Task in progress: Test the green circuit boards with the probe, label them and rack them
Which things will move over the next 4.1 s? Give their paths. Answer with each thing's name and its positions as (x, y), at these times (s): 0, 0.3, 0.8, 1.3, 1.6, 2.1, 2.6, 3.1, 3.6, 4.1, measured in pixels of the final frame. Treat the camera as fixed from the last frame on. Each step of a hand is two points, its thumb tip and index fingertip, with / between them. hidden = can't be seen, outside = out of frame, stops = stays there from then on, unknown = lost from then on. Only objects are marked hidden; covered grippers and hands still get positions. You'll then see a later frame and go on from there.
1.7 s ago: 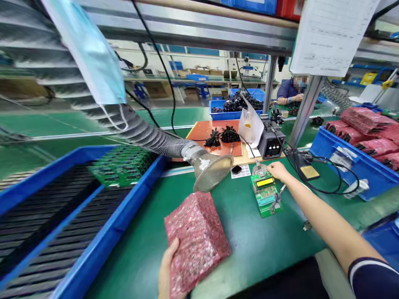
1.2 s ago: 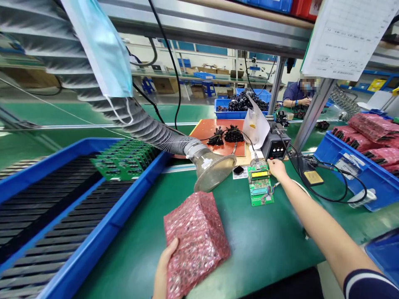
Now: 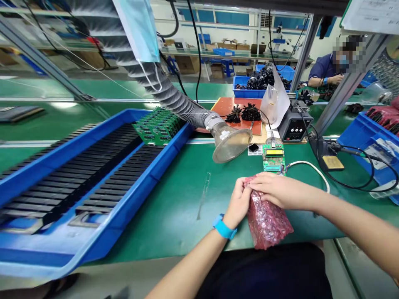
pink bubble wrap: (267, 218) (267, 220) (268, 225) (265, 221) (266, 221) (267, 221) (268, 220) (253, 232) (262, 228) (267, 225)
stack of green circuit boards: hidden hidden hidden hidden (276, 213) (279, 213) (276, 210) (253, 221) (262, 221) (260, 223)
left hand: (252, 182)/(254, 181) (249, 183)/(252, 183) (259, 182)/(255, 183) (261, 183)/(257, 184) (263, 183)/(258, 185) (264, 183)/(260, 184) (263, 182)/(260, 184) (266, 218)/(237, 182) (264, 210)/(231, 175) (263, 210)/(226, 185)
right hand: (259, 196)/(246, 195) (263, 202)/(264, 199) (258, 214)/(267, 202) (268, 203)/(280, 217) (266, 203)/(283, 216) (272, 196)/(288, 215) (284, 195)/(287, 212) (248, 198)/(259, 214) (247, 199)/(261, 202) (239, 194)/(245, 198)

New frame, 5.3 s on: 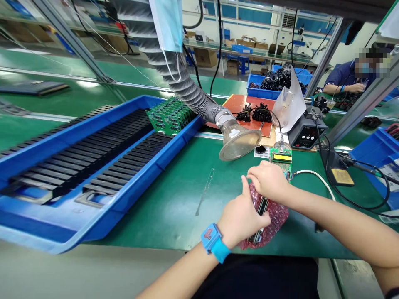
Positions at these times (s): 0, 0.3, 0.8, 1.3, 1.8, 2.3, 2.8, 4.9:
pink bubble wrap: (271, 221) (272, 207) (296, 224) (290, 250) (289, 236) (290, 231) (293, 226) hidden
green circuit board: hidden hidden (253, 210) (260, 214) (254, 212) (237, 195) stops
stack of green circuit boards: (259, 219) (258, 211) hidden hidden hidden hidden hidden hidden
left hand: (266, 213)/(247, 179) (262, 207)/(245, 177) (244, 200)/(245, 188) (249, 204)/(248, 193) (252, 208)/(246, 191) (234, 192)/(231, 180) (276, 254)/(288, 243) (244, 185)/(234, 175)
right hand: (250, 175)/(251, 179) (275, 155)/(275, 158) (361, 210)/(362, 211) (287, 225)/(287, 221) (285, 208)/(284, 207) (296, 213)/(294, 212) (300, 204)/(294, 200) unknown

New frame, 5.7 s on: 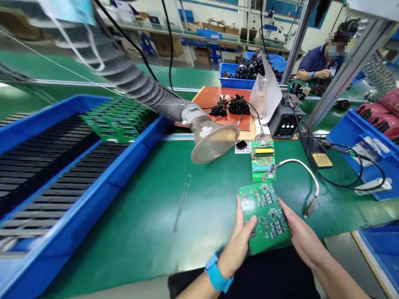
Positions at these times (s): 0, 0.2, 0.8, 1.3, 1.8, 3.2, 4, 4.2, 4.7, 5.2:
test probe on white cable: (310, 207) (310, 207) (301, 175) (292, 176) (288, 178) (291, 178) (291, 178) (291, 178) (296, 178) (304, 201)
green circuit board: (264, 216) (275, 215) stops
left hand: (251, 212)/(238, 194) (264, 214)/(248, 193) (266, 224)/(250, 186) (267, 223)/(251, 186) (267, 225)/(250, 187) (265, 229)/(279, 201) (281, 246)/(287, 233) (283, 253)/(287, 232) (264, 209)/(256, 182) (265, 208)/(256, 182)
right hand: (283, 208)/(273, 197) (305, 205)/(299, 196) (291, 179)/(298, 173) (284, 181)/(284, 169) (282, 183)/(286, 165) (284, 183)/(284, 170) (284, 182)/(284, 171) (285, 183)/(284, 171) (289, 185)/(290, 172) (297, 207)/(296, 189)

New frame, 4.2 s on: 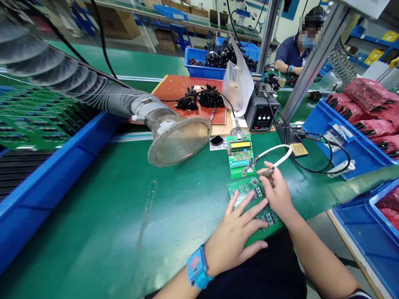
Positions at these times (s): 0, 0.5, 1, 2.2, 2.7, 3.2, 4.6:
test probe on white cable: (267, 173) (272, 172) (280, 195) (278, 197) (278, 197) (278, 197) (286, 187)
left hand: (264, 248)/(268, 226) (243, 207)/(234, 180) stops
right hand: (263, 177)/(262, 165) (267, 179)/(267, 165) (275, 200)/(274, 183) (274, 203)/(272, 186) (273, 203)/(271, 187) (273, 203)/(271, 187) (286, 185)/(287, 175)

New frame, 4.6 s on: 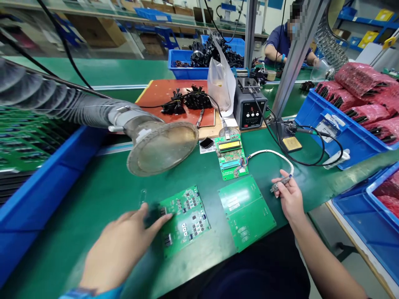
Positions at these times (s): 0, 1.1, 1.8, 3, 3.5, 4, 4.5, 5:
test probe on white cable: (280, 184) (266, 170) (260, 171) (260, 169) (260, 170) (261, 170) (267, 171) (275, 191)
right hand: (279, 182)/(281, 172) (261, 172)/(262, 156) (255, 175)/(255, 157) (255, 174)/(254, 159) (255, 174)/(255, 158) (256, 175)/(257, 160) (262, 178)/(263, 160) (271, 197)/(269, 179)

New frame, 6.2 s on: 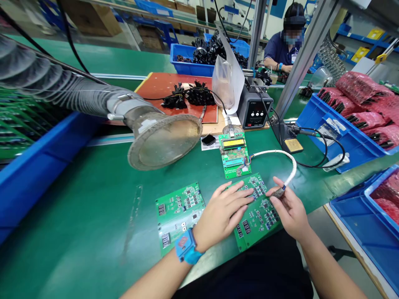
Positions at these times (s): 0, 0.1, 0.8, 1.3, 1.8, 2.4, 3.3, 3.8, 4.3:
test probe on white cable: (277, 192) (278, 192) (278, 194) (278, 194) (279, 194) (269, 171) (261, 174) stops
green circuit board: (254, 210) (254, 210) (252, 211) (252, 211) (252, 211) (186, 212) (183, 217) stops
left hand: (247, 212)/(255, 201) (242, 204)/(249, 191) (243, 204)/(235, 183) (243, 204)/(235, 183) (241, 199)/(235, 182) (185, 193)/(172, 177) (179, 206)/(165, 191) unknown
right hand: (273, 199)/(271, 180) (273, 199)/(271, 181) (273, 200)/(271, 183) (273, 200)/(272, 182) (273, 200)/(272, 183) (263, 175)/(266, 156) (255, 180)/(255, 163) stops

